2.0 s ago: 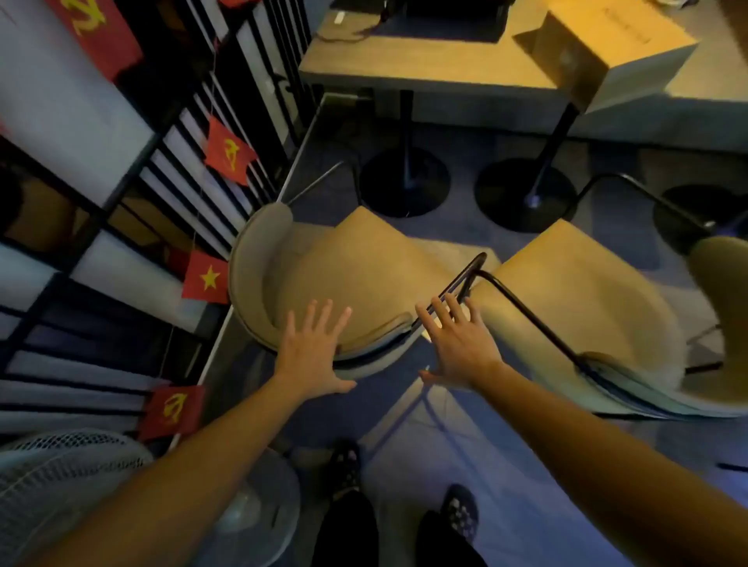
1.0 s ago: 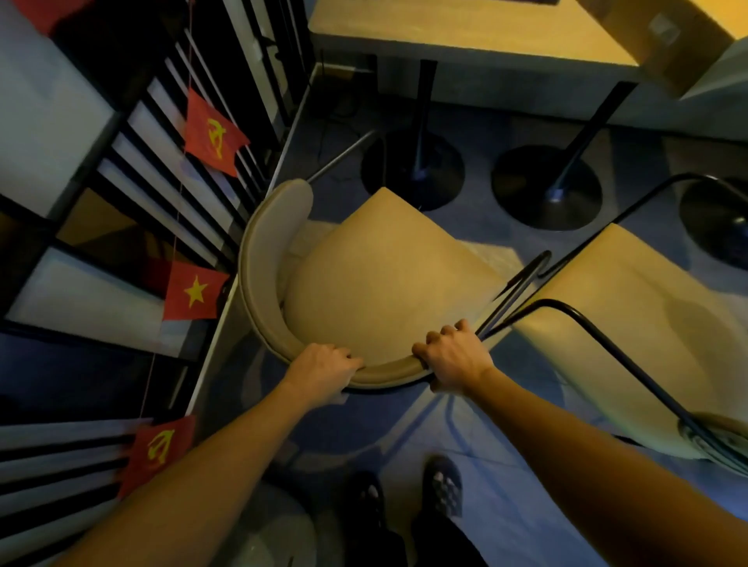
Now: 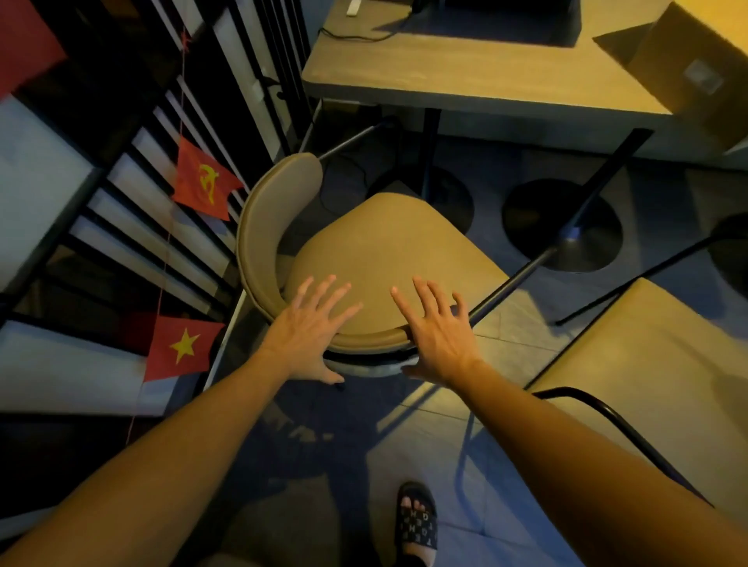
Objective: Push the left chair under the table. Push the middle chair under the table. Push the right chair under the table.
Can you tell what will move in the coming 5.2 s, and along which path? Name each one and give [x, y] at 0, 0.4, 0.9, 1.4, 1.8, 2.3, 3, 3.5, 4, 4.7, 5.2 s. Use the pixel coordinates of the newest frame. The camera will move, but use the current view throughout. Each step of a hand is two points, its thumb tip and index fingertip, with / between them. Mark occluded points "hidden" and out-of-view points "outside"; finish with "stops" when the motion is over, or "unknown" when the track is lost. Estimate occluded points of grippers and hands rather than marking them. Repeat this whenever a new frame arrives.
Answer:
beige padded chair with black frame: [669, 392] [669, 392] [669, 392] [659, 405] [670, 387] [694, 334] [716, 306] stops
left hand: [345, 379]/[357, 299] [468, 493]/[479, 365] outside outside outside/[730, 493] outside/[700, 360] outside outside outside outside outside
right hand: [400, 371]/[397, 285] [522, 475]/[550, 369] outside outside outside outside outside outside outside outside outside

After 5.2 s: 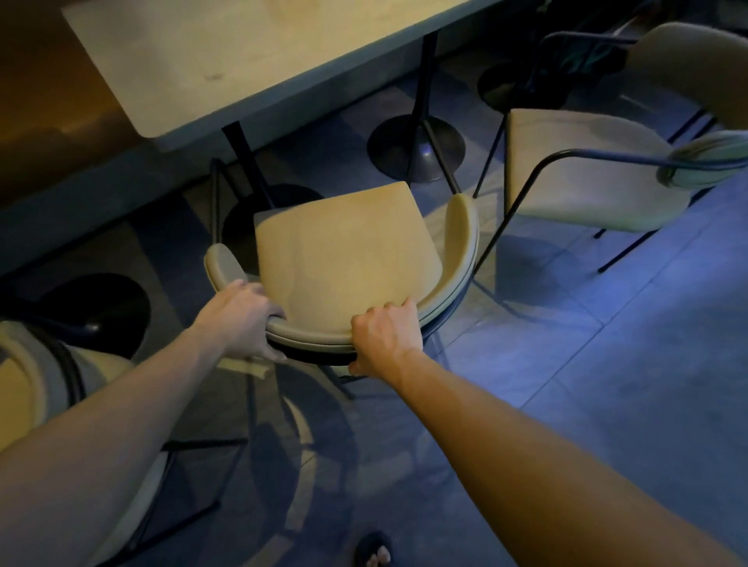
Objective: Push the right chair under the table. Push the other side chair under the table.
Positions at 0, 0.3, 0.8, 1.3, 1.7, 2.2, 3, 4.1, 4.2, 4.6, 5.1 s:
beige padded chair with black frame: [614, 158] [614, 158] [614, 158] [614, 158] [614, 158] [614, 158] [559, 126] [542, 142] [538, 146] [533, 146] [537, 165]
left hand: [292, 355]/[284, 327] [299, 359]/[292, 286] [523, 318]/[508, 197] [734, 207]/[716, 112] outside outside/[711, 127] [641, 124]/[611, 117] [725, 105]/[674, 100] [710, 108]/[668, 104] [699, 112]/[670, 114] [682, 142]/[657, 141]
right hand: [349, 360]/[368, 336] [334, 366]/[350, 305] [560, 320]/[570, 214] outside outside outside [689, 109]/[683, 99] [716, 77]/[671, 61] [706, 78]/[672, 72] [708, 77]/[688, 70] [722, 109]/[706, 101]

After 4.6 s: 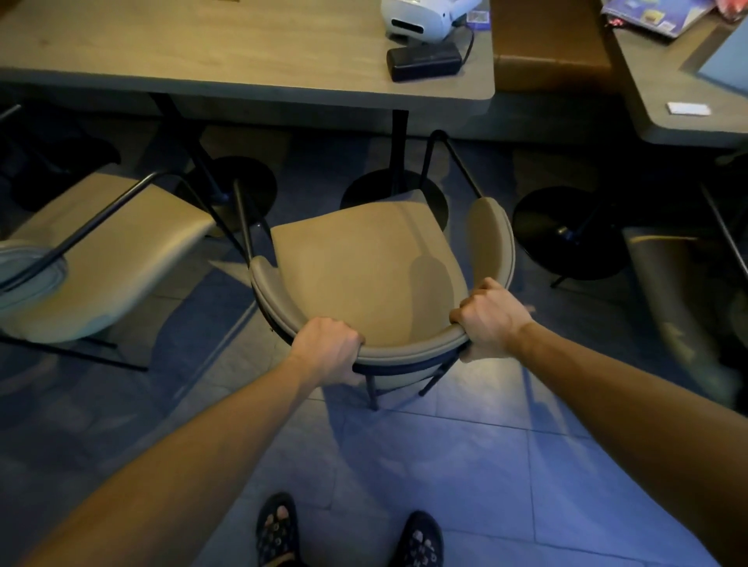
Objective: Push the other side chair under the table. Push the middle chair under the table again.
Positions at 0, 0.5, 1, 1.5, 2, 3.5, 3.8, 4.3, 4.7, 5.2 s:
beige padded chair with black frame: [93, 257] [93, 257] [93, 257] [93, 257] [93, 257] [93, 257] [101, 261] [105, 268] [132, 249] [154, 232]
beige padded chair with black frame: [376, 281] [367, 302] [378, 274] [384, 258] [398, 265] stops
left hand: [363, 377]/[345, 350] [279, 386]/[283, 362] [304, 334]/[304, 310] [318, 320]/[326, 256] [124, 321]/[63, 214] outside outside outside outside outside
right hand: [455, 355]/[459, 327] [395, 400]/[407, 376] [398, 345]/[418, 325] [394, 328]/[403, 275] [212, 292]/[214, 182] outside outside outside outside outside

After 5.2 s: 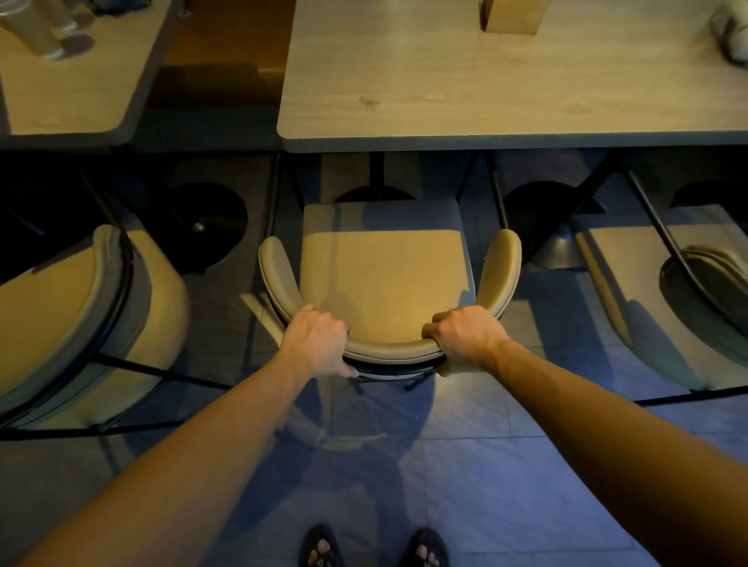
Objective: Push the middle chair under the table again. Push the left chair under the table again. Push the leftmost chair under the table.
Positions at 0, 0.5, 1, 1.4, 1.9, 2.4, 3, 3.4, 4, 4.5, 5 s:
beige padded chair with black frame: [76, 333] [76, 333] [76, 333] [65, 328] [86, 331] [115, 304] [125, 285] [133, 284] stops
beige padded chair with black frame: [386, 286] [394, 261] [394, 261] [394, 261] [394, 261] [394, 261] [394, 261] [394, 261] hidden hidden hidden
left hand: [362, 372]/[342, 328] [179, 394]/[133, 277] outside outside outside outside outside outside outside outside outside
right hand: [433, 369]/[430, 336] [295, 365]/[264, 251] [37, 402]/outside [91, 377]/[61, 333] [80, 374]/[86, 348] [22, 384]/[44, 352] [8, 356]/[21, 307] outside outside outside outside

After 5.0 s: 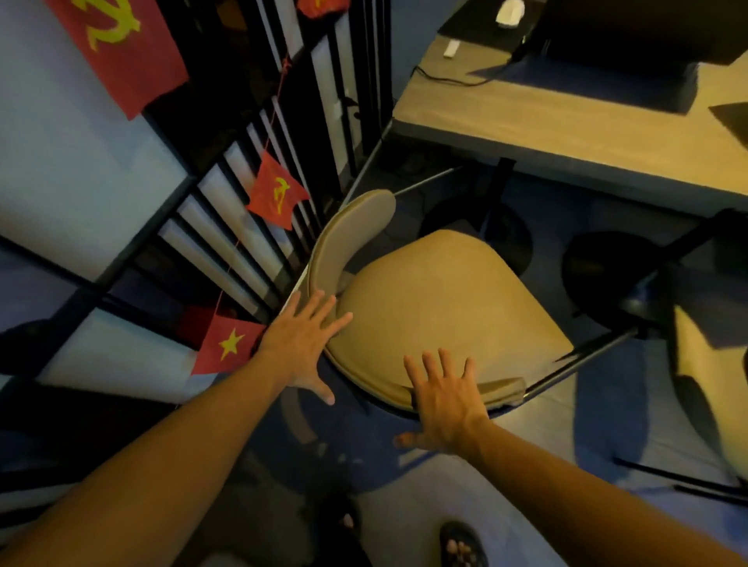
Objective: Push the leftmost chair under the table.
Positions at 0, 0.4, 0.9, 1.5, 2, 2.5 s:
beige padded chair with black frame: [427, 316] [424, 318] [464, 324] [486, 309] [489, 286] [519, 271]
left hand: [338, 401]/[351, 306] [317, 331]/[327, 325] [405, 391]/[401, 365] [459, 388]/[447, 357] [460, 352]/[450, 326] [472, 360]/[486, 263]
right hand: [394, 437]/[411, 354] [394, 404]/[403, 386] [509, 418]/[501, 390] [560, 389]/[550, 366] [554, 356]/[545, 332] [561, 375]/[590, 282]

